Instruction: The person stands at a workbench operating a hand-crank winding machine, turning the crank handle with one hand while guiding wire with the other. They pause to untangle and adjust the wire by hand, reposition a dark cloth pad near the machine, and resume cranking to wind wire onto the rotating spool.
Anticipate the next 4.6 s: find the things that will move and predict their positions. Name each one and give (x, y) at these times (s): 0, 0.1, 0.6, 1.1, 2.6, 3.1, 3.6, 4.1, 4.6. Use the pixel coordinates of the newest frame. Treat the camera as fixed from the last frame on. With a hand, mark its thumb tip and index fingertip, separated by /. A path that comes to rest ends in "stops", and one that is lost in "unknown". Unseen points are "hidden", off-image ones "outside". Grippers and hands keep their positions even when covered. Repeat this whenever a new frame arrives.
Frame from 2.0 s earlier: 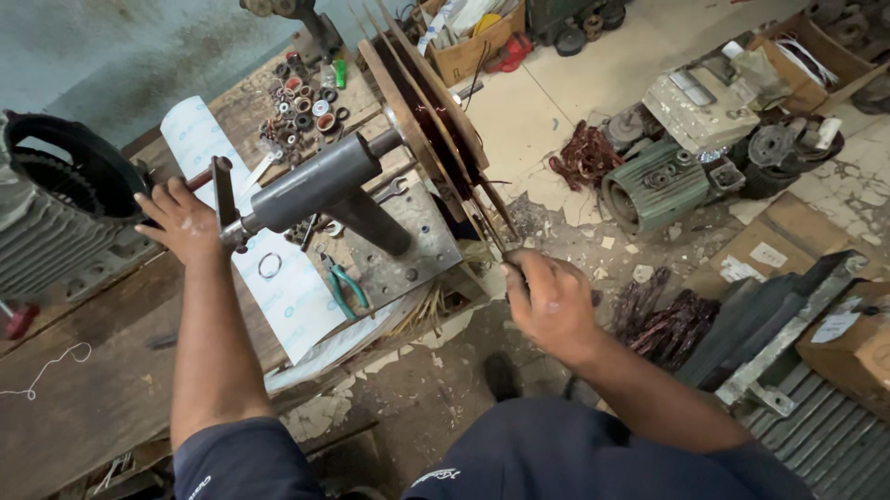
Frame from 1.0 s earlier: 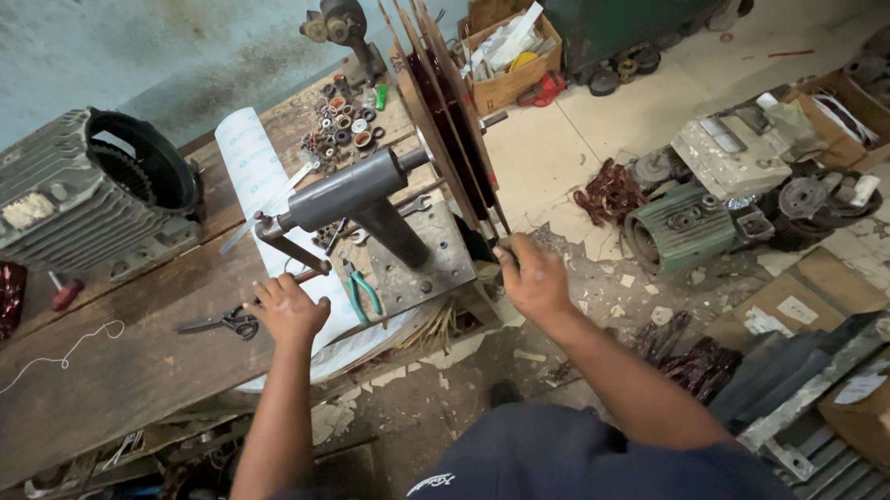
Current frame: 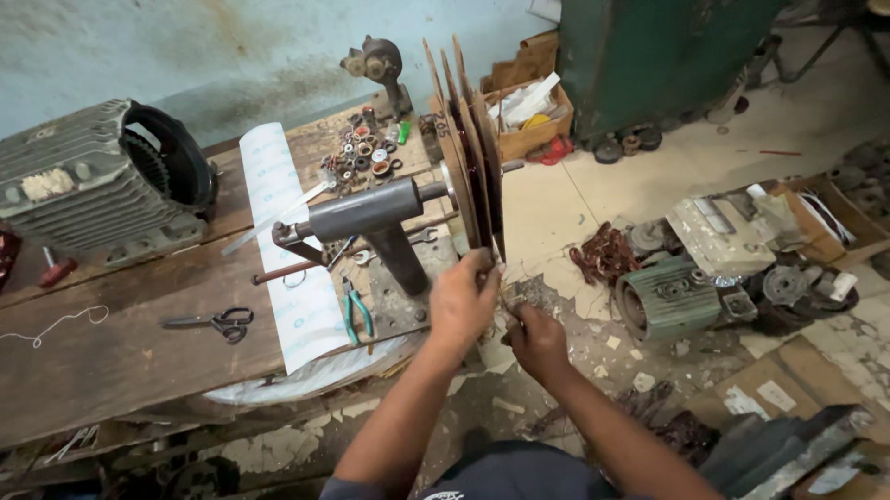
wooden winding spool: (471, 160) (471, 160) (471, 160) (476, 165) (488, 187) stops
dark cloth pad: (510, 331) (511, 341) (558, 210) (551, 201) (572, 333) (543, 334) (549, 325) (540, 323) (597, 321)
thin copper wire strand: (501, 300) (507, 316) (505, 262) (507, 267) (512, 296) (515, 296) (521, 292) (516, 290) (513, 292)
left hand: (502, 262)/(494, 256) (506, 275)/(508, 261) (518, 290)/(520, 279) (520, 301)/(521, 295) (512, 303)/(513, 294) (518, 317)/(519, 309) (523, 319)/(525, 310) (518, 315)/(517, 302) (520, 325)/(525, 316)
right hand: (514, 321)/(514, 314) (509, 330)/(511, 320) (545, 151)/(550, 128) (511, 155)/(517, 146) (549, 320)/(544, 322) (542, 326)/(542, 313) (548, 308)/(551, 298) (547, 333)/(559, 322) (577, 316)/(590, 304)

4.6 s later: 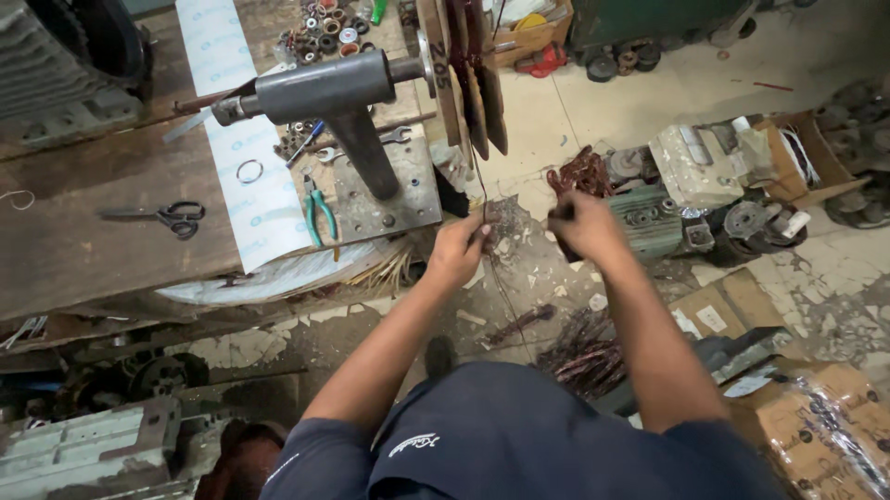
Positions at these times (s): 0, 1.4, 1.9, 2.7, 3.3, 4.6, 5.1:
metal crank handle: (239, 94) (220, 85) (245, 127) (188, 147) (207, 53) (232, 135) (188, 40)
wooden winding spool: (466, 62) (480, 61) (458, 57) (460, 81) (460, 74) (453, 56) (456, 57)
dark cloth pad: (566, 231) (473, 191) (465, 237) (475, 281) (471, 274) (475, 264) (471, 264)
thin copper wire strand: (484, 194) hidden (473, 191) (475, 228) (477, 227) (474, 217) (474, 219)
left hand: (488, 228)/(494, 221) (199, 133)/(142, 82) (269, 163)/(249, 162) (133, 178)/(131, 193) (180, 30)/outside (274, 190)/(253, 181) (181, 6)/outside
right hand: (546, 224)/(561, 213) (492, 177)/(493, 170) (480, 224)/(481, 215) (488, 267)/(487, 257) (485, 263)/(487, 252) (488, 248)/(491, 241) (483, 250)/(483, 242)

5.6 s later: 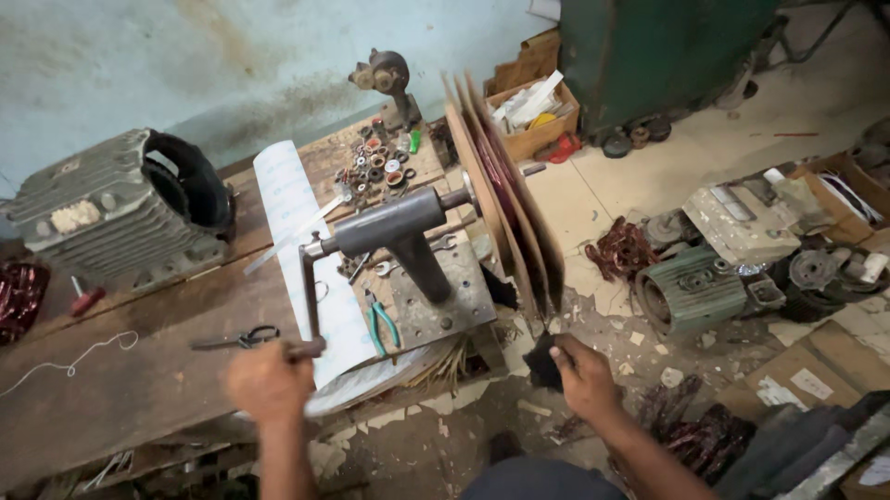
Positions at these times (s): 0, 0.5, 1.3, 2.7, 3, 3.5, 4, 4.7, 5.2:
metal crank handle: (310, 299) (310, 254) (310, 254) (290, 212) (326, 275) (301, 214) (277, 252) (282, 273) (327, 283)
wooden winding spool: (502, 192) (509, 188) (509, 172) (496, 173) (494, 174) (502, 182) (501, 156) (513, 173) (502, 177)
thin copper wire strand: (542, 324) (537, 305) (538, 305) (539, 321) (539, 319) (542, 319) (542, 302) (547, 305) (545, 323)
left hand: (295, 343)/(291, 347) (344, 256)/(306, 220) (346, 257)/(310, 227) (263, 179)/(230, 149) (353, 304)/(332, 304) (272, 161)/(259, 157) (227, 236)/(215, 263) (235, 282)/(228, 301) (347, 324)/(333, 326)

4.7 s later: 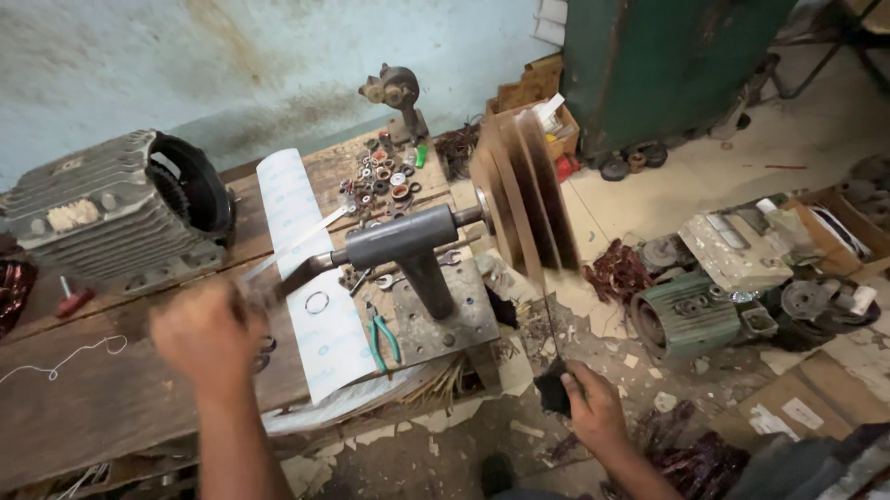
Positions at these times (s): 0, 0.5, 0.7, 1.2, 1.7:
metal crank handle: (288, 285) (330, 296) (292, 284) (329, 293) (313, 233)
wooden winding spool: (524, 194) (509, 197) (522, 205) (506, 199) (513, 211)
thin copper wire strand: (551, 326) (548, 345) (551, 331) (544, 346) (546, 346)
left hand: (240, 292)/(232, 311) (348, 338)/(333, 340) (246, 305)/(229, 317) (350, 333)/(333, 332) (293, 182)/(277, 165)

